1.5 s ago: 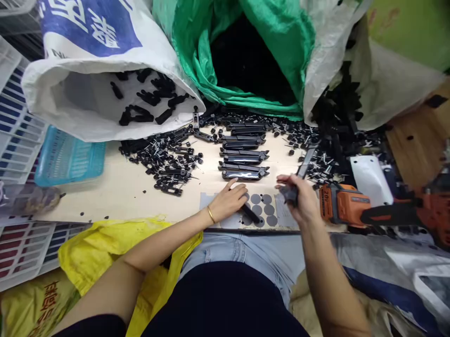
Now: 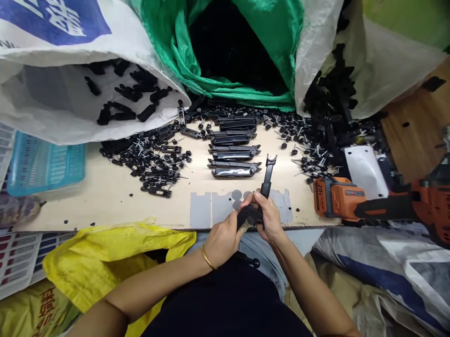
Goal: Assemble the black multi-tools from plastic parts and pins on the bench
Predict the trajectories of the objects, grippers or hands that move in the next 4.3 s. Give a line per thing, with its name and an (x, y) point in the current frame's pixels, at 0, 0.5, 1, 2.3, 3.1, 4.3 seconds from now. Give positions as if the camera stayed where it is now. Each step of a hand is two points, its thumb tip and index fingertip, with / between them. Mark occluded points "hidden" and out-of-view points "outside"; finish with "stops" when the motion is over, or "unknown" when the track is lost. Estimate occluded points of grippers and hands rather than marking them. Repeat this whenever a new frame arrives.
black hinged plastic handle with short link: (245, 218) (246, 215) (240, 204) (223, 186) stops
long black plastic arm with forked end: (266, 183) (267, 183) (269, 189) (257, 193) (265, 190) (268, 192)
left hand: (242, 227)/(241, 216) (240, 224)/(240, 215) (233, 208)/(234, 201) (211, 183)/(214, 176) (203, 177)/(202, 170) (205, 187)/(206, 188)
right hand: (255, 191)/(249, 202) (258, 186)/(249, 200) (258, 191)/(250, 199) (282, 145)/(284, 141) (247, 188)/(245, 186) (246, 200)/(243, 183)

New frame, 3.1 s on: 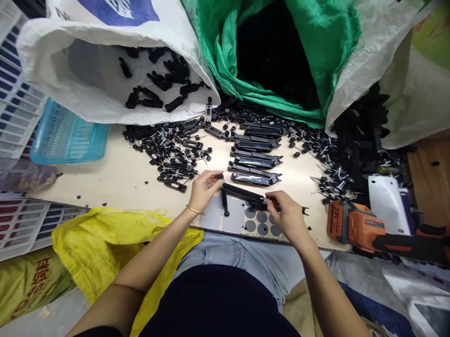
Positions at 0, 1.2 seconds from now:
left hand: (224, 181)/(223, 173) (222, 190)/(222, 191)
right hand: (266, 199)/(263, 197) (259, 210)/(262, 194)

